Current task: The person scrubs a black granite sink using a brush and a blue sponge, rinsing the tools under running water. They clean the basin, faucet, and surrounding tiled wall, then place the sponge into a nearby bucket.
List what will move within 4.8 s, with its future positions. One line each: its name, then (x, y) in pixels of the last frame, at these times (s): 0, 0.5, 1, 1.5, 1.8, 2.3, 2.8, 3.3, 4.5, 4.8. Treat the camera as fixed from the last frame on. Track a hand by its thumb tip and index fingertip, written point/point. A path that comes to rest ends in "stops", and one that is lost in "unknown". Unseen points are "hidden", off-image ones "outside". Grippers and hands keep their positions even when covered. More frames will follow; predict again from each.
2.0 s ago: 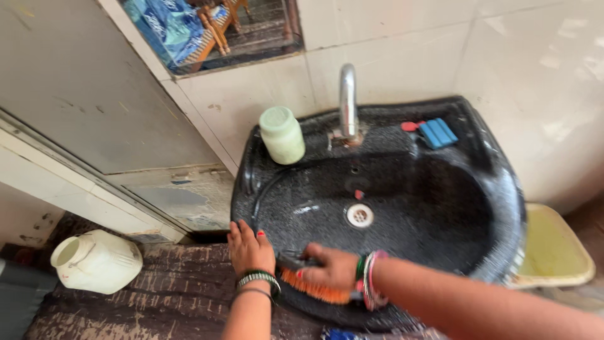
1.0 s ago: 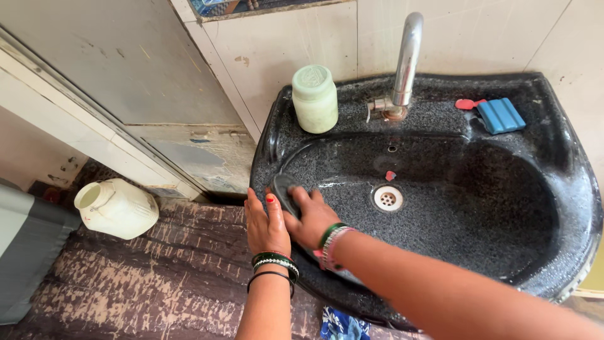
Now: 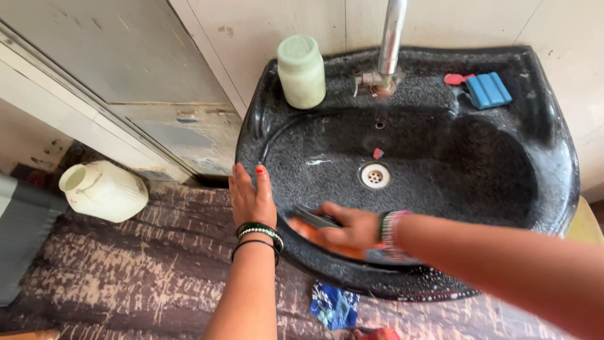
grey scrub brush with orange bristles: (328, 233) (363, 214) (370, 198) (410, 205) (371, 223) (431, 199) (383, 224) (320, 230) (393, 220) (332, 225)
left hand: (263, 170)/(238, 166) (274, 173)/(238, 167) (277, 175)/(239, 166) (281, 189)/(247, 165) (287, 192)/(255, 163) (289, 203)/(270, 167) (304, 204)/(286, 170) (303, 200)/(287, 174) (299, 208)/(287, 184) (298, 208)/(288, 186)
right hand: (326, 237)/(316, 219) (367, 236)/(357, 205) (365, 221)/(360, 189) (408, 223)/(404, 188) (365, 244)/(373, 211) (418, 223)/(428, 191) (365, 239)/(385, 212) (321, 248)/(332, 217) (378, 247)/(388, 211) (325, 249)/(342, 221)

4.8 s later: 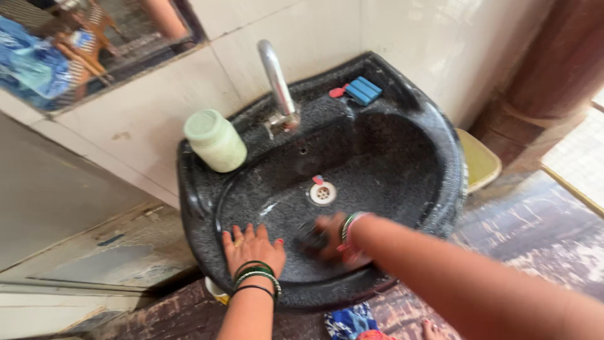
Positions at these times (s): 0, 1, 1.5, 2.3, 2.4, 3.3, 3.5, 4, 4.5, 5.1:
grey scrub brush with orange bristles: (316, 239) (318, 222) (371, 193) (317, 264) (333, 259) (400, 177) (351, 228) (393, 199) (434, 153) (453, 142)
left hand: (280, 242)/(259, 229) (278, 244)/(259, 228) (279, 242)/(260, 227) (280, 241)/(258, 224) (282, 242)/(259, 224) (313, 243)/(289, 239) (321, 246)/(299, 243) (327, 247)/(300, 243) (326, 247)/(300, 243) (331, 245)/(305, 240)
right hand: (323, 262)/(321, 231) (322, 242)/(319, 210) (377, 225)/(367, 188) (329, 279)/(325, 256) (334, 270)/(340, 257) (407, 202)/(397, 176) (352, 260)/(351, 225) (399, 237)/(393, 200) (428, 181)/(433, 150) (445, 171)/(452, 136)

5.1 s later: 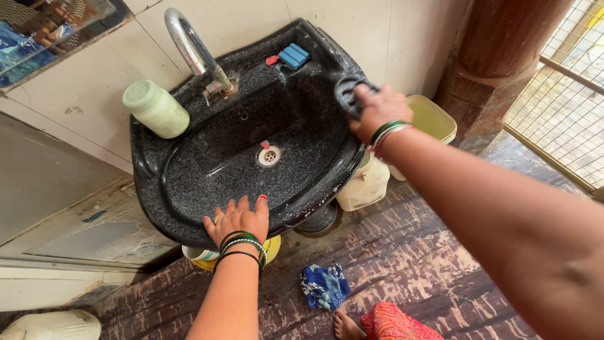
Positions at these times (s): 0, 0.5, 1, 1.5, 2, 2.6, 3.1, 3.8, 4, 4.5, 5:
grey scrub brush with orange bristles: (354, 97) (325, 130) (296, 177) (327, 136) (340, 98) (344, 94) (341, 93) (338, 104) (319, 142) (333, 120) (368, 93)
left hand: (259, 199)/(241, 198) (266, 194)/(249, 192) (271, 193)/(254, 193) (277, 191)/(267, 191) (285, 186)/(267, 181) (304, 166)/(277, 158) (303, 168)/(277, 159) (302, 171)/(279, 162) (298, 172)/(279, 163) (297, 175)/(280, 165) (302, 171)/(289, 160)
right hand: (349, 124)/(354, 92) (323, 165)/(330, 129) (302, 208)/(295, 170) (323, 169)/(330, 133) (336, 129)/(341, 100) (334, 117)/(345, 88) (332, 118)/(342, 92) (334, 130)/(339, 106) (315, 173)/(320, 140) (330, 153)/(335, 120) (348, 105)/(370, 85)

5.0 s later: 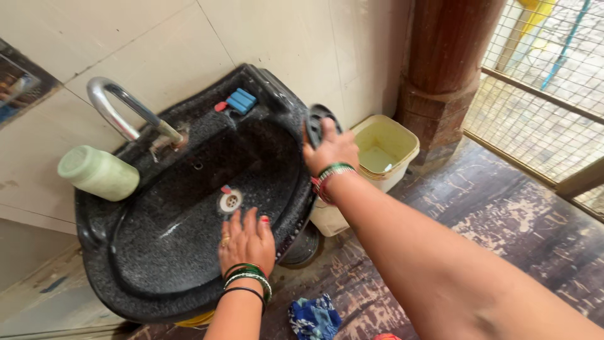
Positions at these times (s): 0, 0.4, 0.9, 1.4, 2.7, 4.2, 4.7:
grey scrub brush with orange bristles: (321, 129) (314, 145) (302, 189) (303, 176) (288, 165) hidden hidden
left hand: (263, 218)/(251, 206) (284, 207)/(279, 192) (280, 207)/(274, 193) (281, 211)/(271, 197) (261, 203)/(242, 197) (194, 254)/(161, 257) (183, 253)/(156, 253)
right hand: (303, 143)/(322, 121) (301, 160)/(318, 131) (289, 214)/(306, 178) (294, 204)/(305, 169) (297, 189)/(287, 163) (291, 214)/(299, 202) (266, 236)/(285, 232)

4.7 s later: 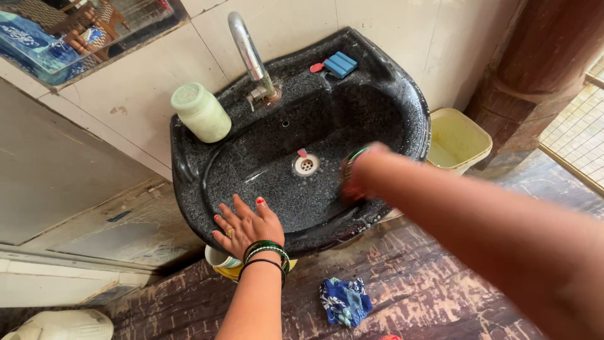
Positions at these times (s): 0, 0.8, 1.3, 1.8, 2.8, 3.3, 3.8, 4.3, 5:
grey scrub brush with orange bristles: hidden (358, 153) (333, 181) (309, 208) (319, 197) (353, 159) (353, 167) (311, 196) (333, 150)
right hand: (341, 198)/(361, 198) (373, 184)/(370, 159) (359, 186)/(357, 165) (332, 220)/(327, 191) (324, 222)/(320, 192) (370, 189)/(358, 158) (362, 189)/(345, 156) (323, 218)/(313, 187) (333, 170)/(334, 150)

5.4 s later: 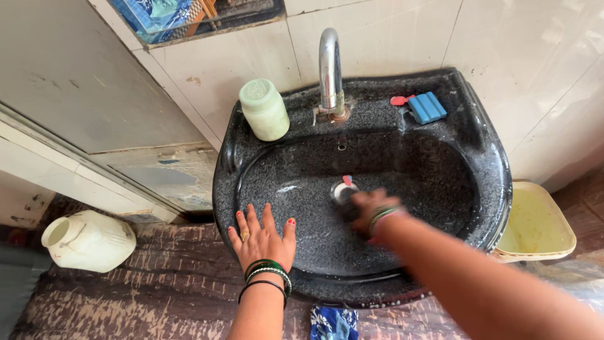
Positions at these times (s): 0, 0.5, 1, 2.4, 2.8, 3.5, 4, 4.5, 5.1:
grey scrub brush with orange bristles: (354, 206) (336, 221) (327, 228) (319, 211) (335, 206) (313, 225) (311, 209) (305, 201) (290, 214)
left hand: (291, 223)/(263, 205) (289, 217)/(260, 202) (287, 218)/(259, 202) (286, 216)/(258, 203) (292, 218)/(264, 205) (291, 216)/(261, 201) (282, 209)/(249, 195) (273, 202)/(238, 184) (271, 196)/(236, 182)
right hand: (354, 228)/(357, 200) (340, 244)/(338, 212) (331, 249)/(331, 217) (318, 233)/(320, 204) (320, 236)/(323, 204) (313, 245)/(312, 212) (313, 228)/(316, 198) (300, 217)/(307, 195) (286, 231)/(292, 207)

